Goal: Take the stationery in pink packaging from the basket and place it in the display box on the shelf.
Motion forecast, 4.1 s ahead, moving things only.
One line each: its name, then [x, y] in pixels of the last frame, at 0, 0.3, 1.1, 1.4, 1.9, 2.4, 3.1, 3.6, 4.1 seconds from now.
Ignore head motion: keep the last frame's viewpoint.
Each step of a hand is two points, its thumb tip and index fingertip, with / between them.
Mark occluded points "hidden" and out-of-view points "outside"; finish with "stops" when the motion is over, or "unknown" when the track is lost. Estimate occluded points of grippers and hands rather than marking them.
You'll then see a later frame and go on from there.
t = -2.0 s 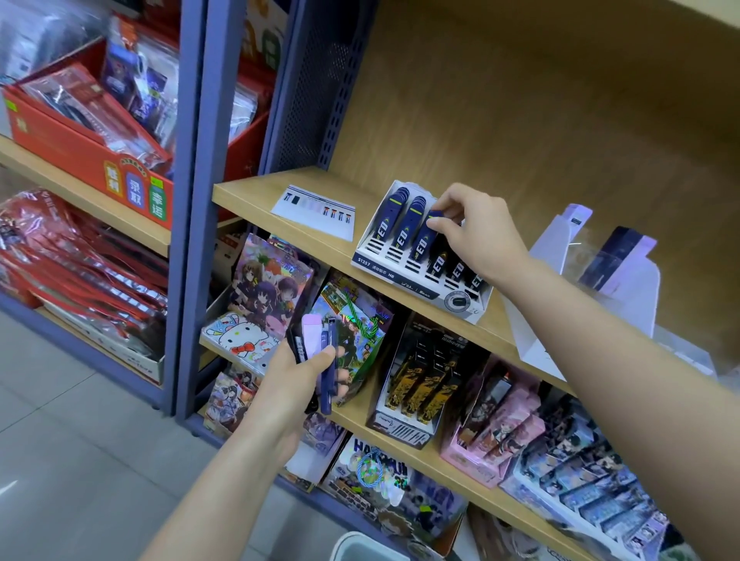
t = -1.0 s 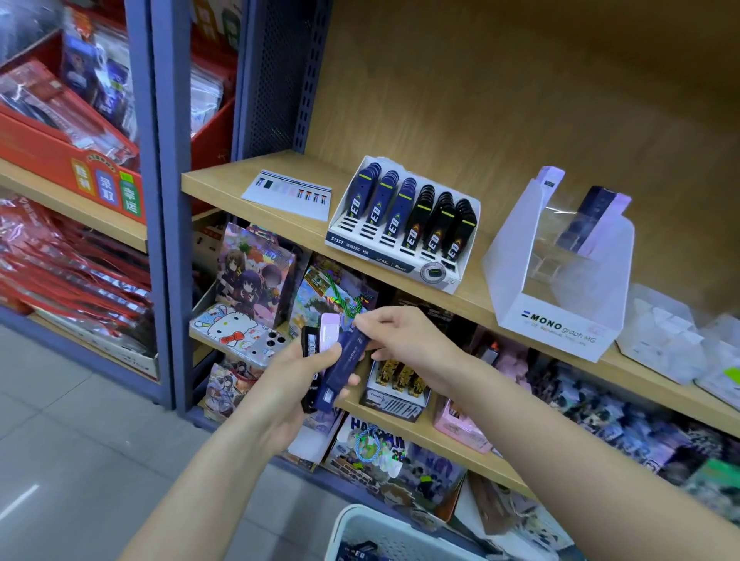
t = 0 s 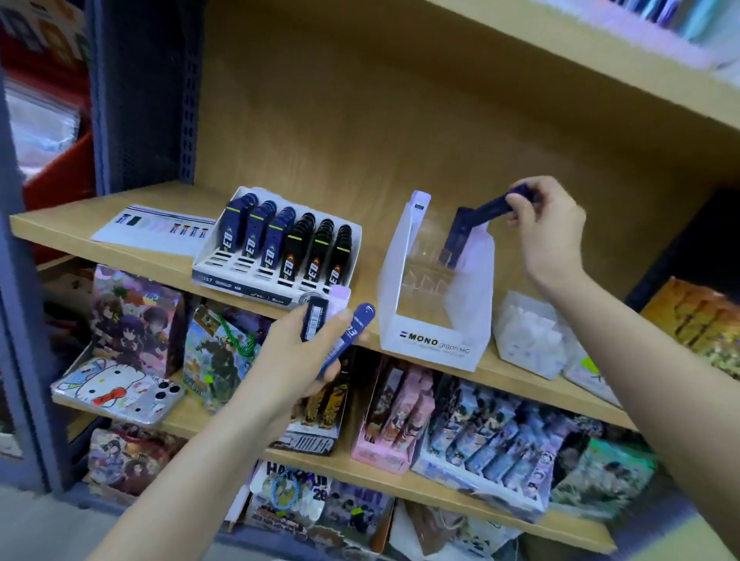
dark navy MONO lead case: [498, 206] [466, 236] [459, 238] stops
blue ED lead case: [348, 334] [378, 313] [379, 325] [399, 304] [346, 330] [267, 240] [245, 238] [249, 236] [252, 234]
pink lead case: [338, 303] [371, 276] [372, 293] [351, 290] [296, 320] [214, 347] [190, 350] [190, 353] [232, 328]
black ED lead case: [314, 319] [348, 297] [350, 313] [335, 317] [285, 352] [193, 370] [171, 370] [155, 376] [189, 362]
left hand: [347, 309]/[354, 319] [378, 282]/[386, 300] [380, 299]/[385, 319] [372, 315]/[373, 322] [316, 341]/[313, 348] [217, 357]/[220, 368] [190, 362]/[194, 369] [185, 358]/[192, 363] [210, 342]/[214, 358]
right hand: [516, 196]/[509, 191] [474, 218]/[466, 215] [406, 288]/[401, 300] [424, 299]/[410, 277] [366, 310]/[357, 303] [279, 216]/[269, 215] [248, 218]/[247, 209] [222, 228]/[220, 232] [239, 313]/[234, 314]

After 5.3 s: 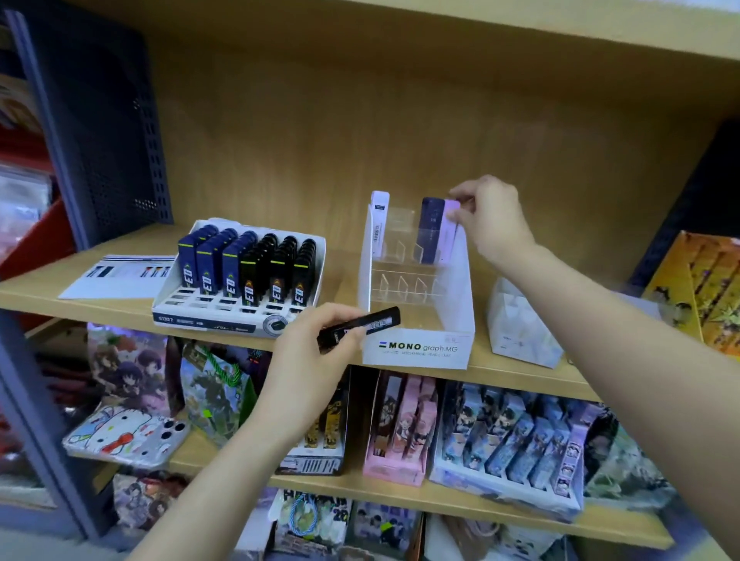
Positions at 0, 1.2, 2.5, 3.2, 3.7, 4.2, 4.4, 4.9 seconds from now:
black ED lead case: [360, 327] [257, 404] [297, 274] [285, 268] hidden hidden hidden hidden
left hand: [362, 323]/[373, 318] [226, 394]/[218, 375] [227, 330]/[227, 314] outside outside outside outside outside
right hand: [457, 209]/[450, 195] [217, 417]/[224, 404] [273, 272]/[272, 262] outside outside outside outside outside

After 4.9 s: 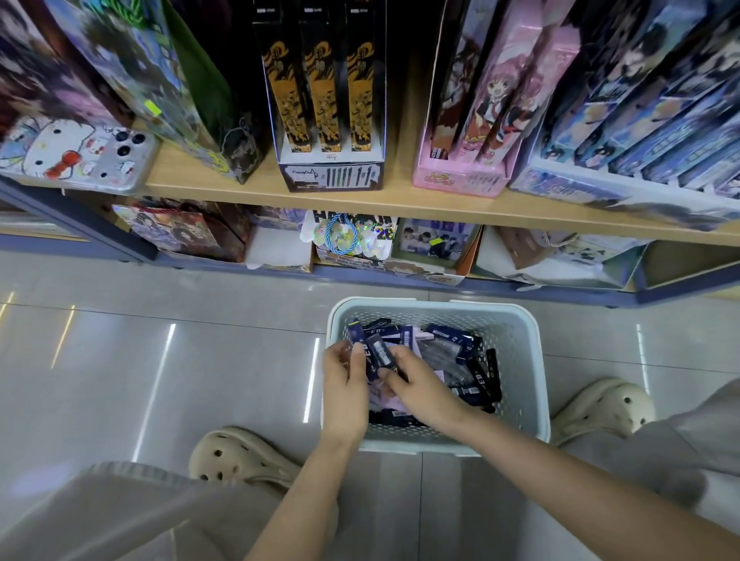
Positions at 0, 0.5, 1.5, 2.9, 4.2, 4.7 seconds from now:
blue ED lead case: hidden hidden [450, 332] [442, 331] [371, 309] outside
blue ED lead case: hidden [407, 351] [390, 377] [393, 387] [320, 345] [99, 215]
blue ED lead case: [360, 345] [312, 335] [359, 356] [362, 360] [227, 327] outside
black ED lead case: [383, 355] [344, 374] [381, 404] [386, 416] [303, 393] [91, 292]
left hand: [355, 344]/[357, 341] [324, 331]/[334, 338] [384, 359]/[392, 351] [386, 364]/[392, 360] [299, 297]/[298, 331] [39, 127]/[23, 161]
right hand: [380, 368]/[370, 359] [398, 343]/[411, 324] [415, 355]/[411, 361] [441, 338]/[443, 331] [385, 302]/[395, 361] [231, 37]/outside

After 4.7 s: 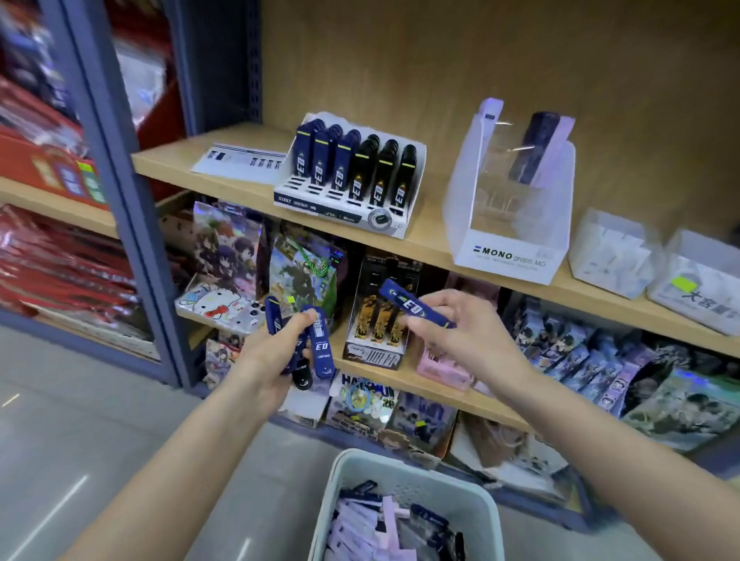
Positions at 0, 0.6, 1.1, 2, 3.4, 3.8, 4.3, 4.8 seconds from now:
blue ED lead case: [414, 305] [320, 149] [306, 160] hidden [265, 151] stops
blue ED lead case: [320, 345] [258, 309] [247, 308] [236, 295] [259, 204] [271, 148] [266, 158] [253, 154]
blue ED lead case: hidden hidden hidden hidden [232, 294] [238, 304] [242, 289] [240, 280]
blue ED lead case: [274, 318] [225, 297] [217, 298] [206, 293] [217, 287] [229, 275] [226, 276] [219, 274]
black ED lead case: [301, 372] [260, 346] [254, 348] [246, 340] [240, 349] [240, 353] [242, 343] [232, 344]
left hand: [316, 313]/[313, 323] [268, 288]/[267, 297] [257, 288]/[261, 295] [246, 277]/[250, 285] [244, 273]/[248, 280] [241, 277]/[254, 287] [241, 272]/[252, 272] [241, 260]/[247, 267]
right hand: [402, 315]/[407, 304] [338, 136]/[328, 135] [301, 129]/[298, 132] [285, 142]/[282, 134] [317, 186]/[307, 180] [314, 126]/[304, 127] [292, 135]/[287, 132] [279, 150]/[275, 152]

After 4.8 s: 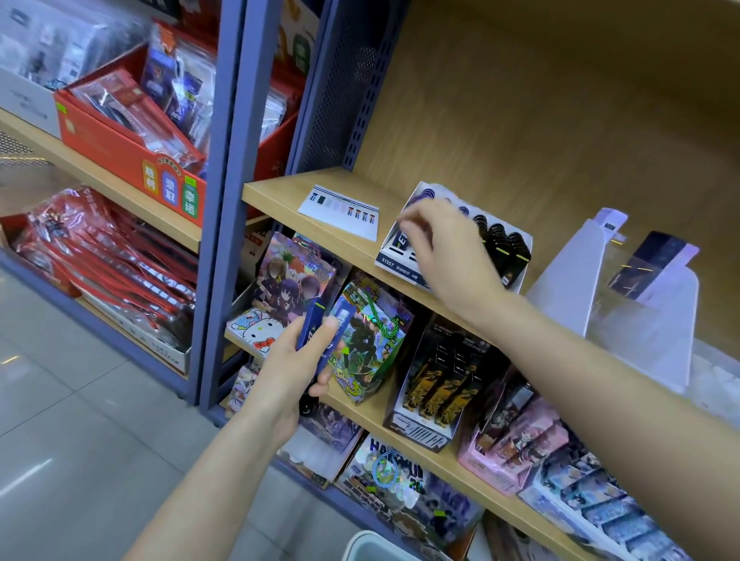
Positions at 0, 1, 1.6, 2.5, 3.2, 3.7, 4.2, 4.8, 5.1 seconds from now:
blue ED lead case: [332, 337] [357, 352] [402, 310] [429, 235] stops
blue ED lead case: [310, 325] [297, 329] [314, 328] [331, 325] [364, 330] [475, 242] [452, 244] stops
black ED lead case: [308, 404] [308, 407] [308, 416] hidden hidden [341, 378] [347, 350] [357, 358] [393, 370]
left hand: [336, 315]/[337, 323] [337, 327]/[333, 324] [346, 325]/[345, 338] [334, 322]/[355, 327] [363, 333]/[382, 345] [345, 350]/[352, 345] [349, 341]/[353, 336] [354, 354]/[368, 351] [395, 371]/[405, 363]
right hand: [405, 218]/[397, 217] [370, 379]/[359, 362] [396, 307]/[407, 285] [432, 214]/[425, 207] [377, 290]/[372, 292] [493, 222]/[494, 223] [458, 221]/[460, 218] [466, 223]/[465, 215] [410, 341]/[406, 358]

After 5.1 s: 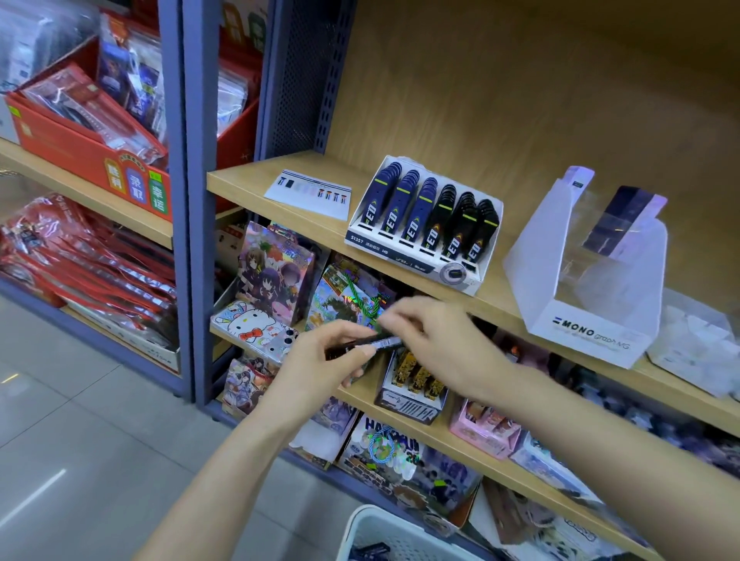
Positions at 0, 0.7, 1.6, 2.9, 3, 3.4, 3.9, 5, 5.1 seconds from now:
black ED lead case: [368, 345] [440, 395] [513, 235] [482, 248] [482, 248] hidden hidden hidden hidden
bunch of pale pink lead cases: hidden hidden hidden hidden hidden hidden outside outside [398, 557]
left hand: [370, 346]/[378, 337] [417, 356]/[430, 342] [448, 267]/[448, 252] [409, 378]/[412, 362] [393, 432]/[394, 421] [353, 545]/[350, 518] outside/[341, 526] outside [415, 555]/outside
right hand: [381, 315]/[380, 332] [430, 383]/[437, 376] [531, 209]/[536, 202] [495, 349]/[483, 340] [475, 417]/[465, 412] outside outside/[384, 550] outside outside

